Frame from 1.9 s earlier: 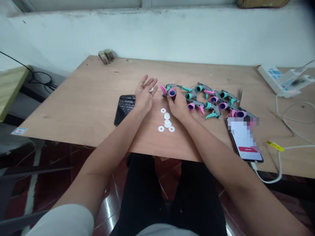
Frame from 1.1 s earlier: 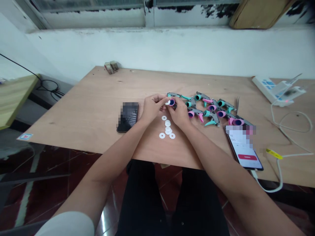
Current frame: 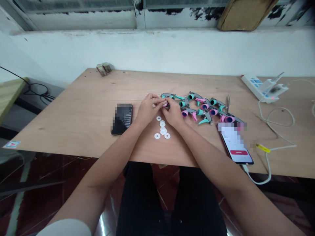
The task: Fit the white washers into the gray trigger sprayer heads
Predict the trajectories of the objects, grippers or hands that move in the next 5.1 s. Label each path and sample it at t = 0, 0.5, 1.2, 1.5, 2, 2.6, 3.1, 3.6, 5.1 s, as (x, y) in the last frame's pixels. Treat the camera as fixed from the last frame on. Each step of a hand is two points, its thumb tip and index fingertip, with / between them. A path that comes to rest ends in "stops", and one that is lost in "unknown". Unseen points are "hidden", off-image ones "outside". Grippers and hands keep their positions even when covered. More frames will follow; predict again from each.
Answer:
gray sprayer head with pink trigger: (167, 105) (166, 103) (166, 103) (167, 103) (166, 103) (166, 104) (165, 106) (165, 105) (155, 102)
white washer: (165, 104) (166, 103) (167, 102) (166, 102) (165, 103) (164, 103) hidden hidden (155, 104)
left hand: (164, 103)/(166, 102) (164, 101)/(166, 100) (165, 102)/(165, 101) (165, 103)/(166, 102) (163, 105)/(165, 104) (162, 105)/(164, 104) (162, 106)/(163, 105) (165, 103)/(163, 99) (160, 120)/(157, 117)
right hand: (163, 106)/(160, 101) (165, 105)/(161, 100) (165, 105)/(161, 99) (165, 105)/(161, 99) (165, 107)/(161, 100) (165, 108)/(159, 101) (165, 108)/(159, 102) (163, 105)/(162, 101) (169, 103)/(167, 102)

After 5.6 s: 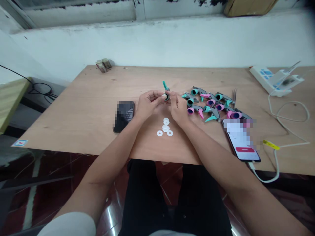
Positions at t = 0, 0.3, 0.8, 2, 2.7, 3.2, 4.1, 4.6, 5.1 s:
gray sprayer head with teal trigger: (167, 94) (166, 95) (167, 95) (166, 94) (167, 95) (167, 96) (161, 97) (165, 95) (165, 95)
gray sprayer head with teal trigger: (190, 100) (190, 100) (190, 100) (190, 100) (190, 100) (190, 100) (190, 100) (187, 97) (189, 85)
left hand: (167, 98)/(164, 97) (165, 97)/(163, 95) (165, 98)/(164, 95) (163, 101)/(165, 100) (162, 100)/(165, 99) (163, 98)/(162, 94) (157, 102)/(158, 95) (168, 108)/(169, 108) (169, 108)/(169, 110)
right hand: (172, 93)/(163, 94) (173, 94)/(163, 93) (176, 92)/(164, 93) (175, 93)/(162, 94) (174, 93)/(162, 94) (180, 89)/(165, 94) (163, 105)/(158, 94) (182, 101)/(189, 96) (183, 88)/(192, 79)

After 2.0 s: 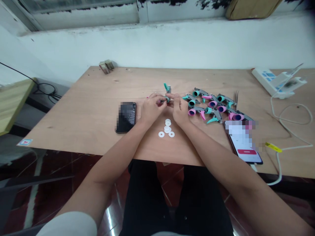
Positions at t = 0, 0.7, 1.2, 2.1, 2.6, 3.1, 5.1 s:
gray sprayer head with teal trigger: (192, 101) (192, 101) (192, 101) (192, 101) (189, 98) (192, 87) (170, 95)
white washer: (168, 122) (168, 122) (168, 122) (168, 122) (168, 122) (168, 122) (164, 96)
left hand: (164, 102)/(167, 101) (164, 101)/(167, 100) (165, 99)/(164, 95) (159, 103)/(159, 96) (170, 108)/(171, 109) (171, 109)/(170, 111) (168, 98)/(166, 92)
right hand: (177, 94)/(164, 95) (176, 95)/(164, 95) (182, 90)/(167, 95) (164, 106)/(159, 95) (184, 102)/(191, 97) (185, 89)/(194, 80) (174, 96)/(170, 88)

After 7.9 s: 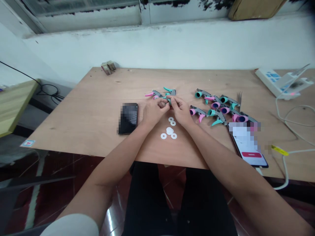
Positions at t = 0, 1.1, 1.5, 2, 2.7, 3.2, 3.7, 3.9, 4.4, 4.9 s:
gray sprayer head with teal trigger: (169, 101) (173, 101) (170, 101) (158, 96) stops
gray sprayer head with pink trigger: (198, 111) (198, 111) (198, 111) (191, 110) (181, 107) (178, 100) (173, 103) stops
white washer: (171, 119) (171, 119) (171, 119) (171, 119) (170, 118) (166, 100) (171, 101) (171, 101) (174, 100) hidden
left hand: (168, 105)/(168, 103) (167, 108)/(170, 103) (165, 102)/(164, 100) (172, 117)/(173, 114) (173, 121)/(170, 118) (168, 100)/(166, 97) (171, 100)/(170, 99) (171, 100)/(168, 98) (170, 104)/(171, 102) (170, 103)/(171, 102)
right hand: (171, 98)/(164, 97) (173, 95)/(168, 96) (168, 103)/(164, 99) (183, 98)/(181, 95) (178, 110)/(175, 104) (173, 101)/(175, 95) (168, 105)/(167, 99) (168, 105)/(168, 100) (170, 104)/(172, 98) (170, 105)/(169, 100)

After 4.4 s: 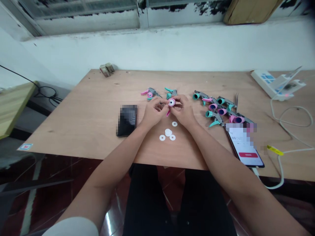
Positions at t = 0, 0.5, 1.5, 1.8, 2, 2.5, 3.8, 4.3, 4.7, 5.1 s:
gray sprayer head with pink trigger: (172, 104) (172, 105) (173, 106) (176, 105) (178, 105) (175, 92) stops
gray sprayer head with teal trigger: (198, 96) (198, 96) (198, 96) (198, 96) (198, 96) (198, 96) (182, 97) (174, 98) (174, 99) (174, 101)
white washer: (174, 124) (174, 124) (174, 124) (174, 124) (174, 124) (174, 125) (171, 116) (168, 116) (168, 117) (168, 113)
left hand: (168, 106)/(169, 104) (168, 105)/(170, 104) (166, 107)/(167, 106) (167, 105)/(164, 110) (172, 116)/(168, 119) (176, 126)/(176, 122) (173, 117)/(173, 113) (172, 120)/(171, 116) (170, 119)/(169, 117) (168, 107)/(166, 107)
right hand: (169, 106)/(170, 100) (169, 107)/(167, 102) (170, 108)/(166, 101) (173, 107)/(173, 102) (176, 107)/(178, 102) (180, 97)/(179, 97) (179, 96)/(178, 95) (171, 100)/(171, 100) (170, 102)/(171, 101) (169, 104)/(170, 100)

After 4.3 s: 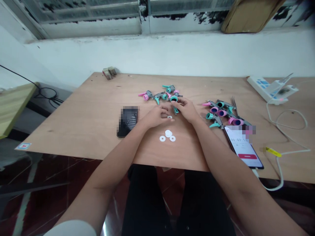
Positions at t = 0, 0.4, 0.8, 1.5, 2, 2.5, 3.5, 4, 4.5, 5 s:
gray sprayer head with teal trigger: (175, 100) (175, 101) (175, 103) (171, 108) (171, 106) (171, 105) (173, 105) (172, 105) (172, 106) (174, 108)
white washer: (170, 117) (170, 118) (169, 114) (169, 105) (169, 104) (169, 104) (170, 103) (169, 104) hidden hidden
left hand: (173, 122)/(172, 118) (171, 120)/(169, 118) (169, 109)/(167, 109) (171, 104)/(169, 102) (171, 104)/(170, 101) (170, 104)/(167, 103) (168, 106)/(168, 104) (168, 106)/(169, 106) (166, 108)/(167, 107) (171, 113)/(165, 119)
right hand: (172, 102)/(172, 102) (171, 104)/(172, 103) (170, 106)/(171, 102) (166, 110)/(167, 104) (167, 108)/(167, 103) (167, 107)/(167, 103) (168, 106)/(168, 101) (168, 107)/(168, 101) (169, 109)/(167, 103) (174, 110)/(172, 105)

